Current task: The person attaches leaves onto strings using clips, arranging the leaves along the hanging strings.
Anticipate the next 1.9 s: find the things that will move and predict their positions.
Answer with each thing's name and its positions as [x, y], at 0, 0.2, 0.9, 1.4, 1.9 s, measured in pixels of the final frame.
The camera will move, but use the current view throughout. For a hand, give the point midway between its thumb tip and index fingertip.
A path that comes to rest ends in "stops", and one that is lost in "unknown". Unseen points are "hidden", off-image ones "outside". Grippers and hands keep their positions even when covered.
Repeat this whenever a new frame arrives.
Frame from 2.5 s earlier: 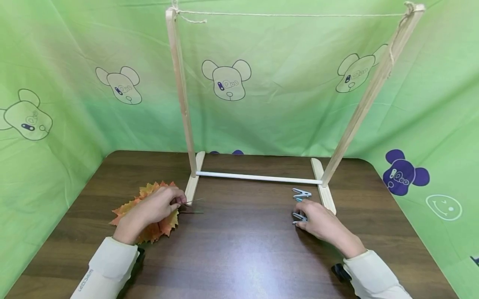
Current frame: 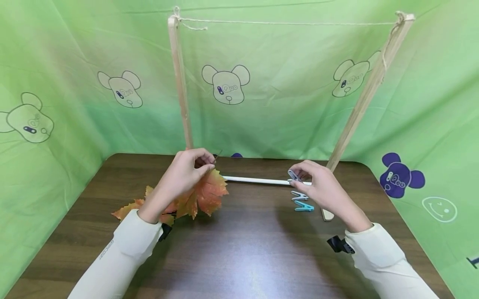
orange maple leaf: [196, 193] [202, 186] [214, 165] [218, 150] [219, 138]
gray-blue clothespin: [293, 176] [291, 174] [290, 155] [283, 140] [279, 127]
left hand: [228, 166] [229, 159] [230, 137] [230, 117] [229, 105]
right hand: [303, 178] [301, 175] [300, 158] [294, 143] [290, 129]

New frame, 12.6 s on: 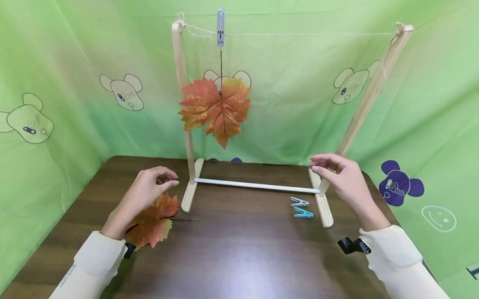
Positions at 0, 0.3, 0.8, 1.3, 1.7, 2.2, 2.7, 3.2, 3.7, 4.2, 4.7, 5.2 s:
left hand: [190, 182] [188, 189] [189, 202] [189, 211] [189, 215] [189, 218] stops
right hand: [322, 164] [320, 171] [317, 181] [315, 188] [312, 192] [311, 196] [308, 197] [308, 197] [307, 199] stops

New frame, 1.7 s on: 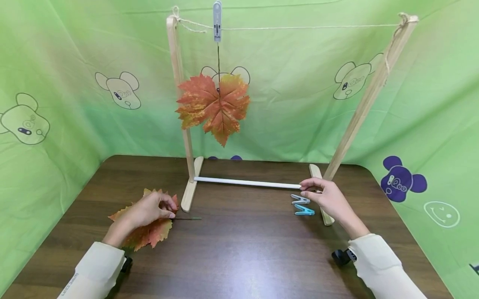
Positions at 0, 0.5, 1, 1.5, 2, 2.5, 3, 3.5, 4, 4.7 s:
right hand: [313, 189] [312, 193] [309, 195] [309, 195] [308, 197] [307, 198] [308, 199] [306, 199] stops

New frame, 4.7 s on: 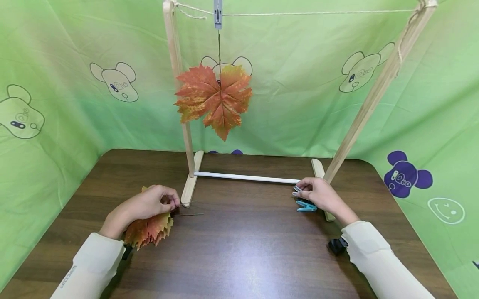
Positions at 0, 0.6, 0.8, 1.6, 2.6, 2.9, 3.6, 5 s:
orange maple leaf: [148, 218] [149, 218] [149, 218] [151, 218] [165, 209] [173, 206] [195, 199] [235, 179]
gray-blue clothespin: [298, 192] [297, 190] [297, 188] [297, 179] [296, 166] [297, 161] [297, 153] [292, 123]
left hand: [188, 207] [187, 204] [188, 203] [190, 196] [206, 185] [212, 180] [229, 172] [258, 147]
right hand: [308, 191] [308, 186] [308, 184] [309, 175] [309, 162] [309, 157] [311, 149] [308, 117]

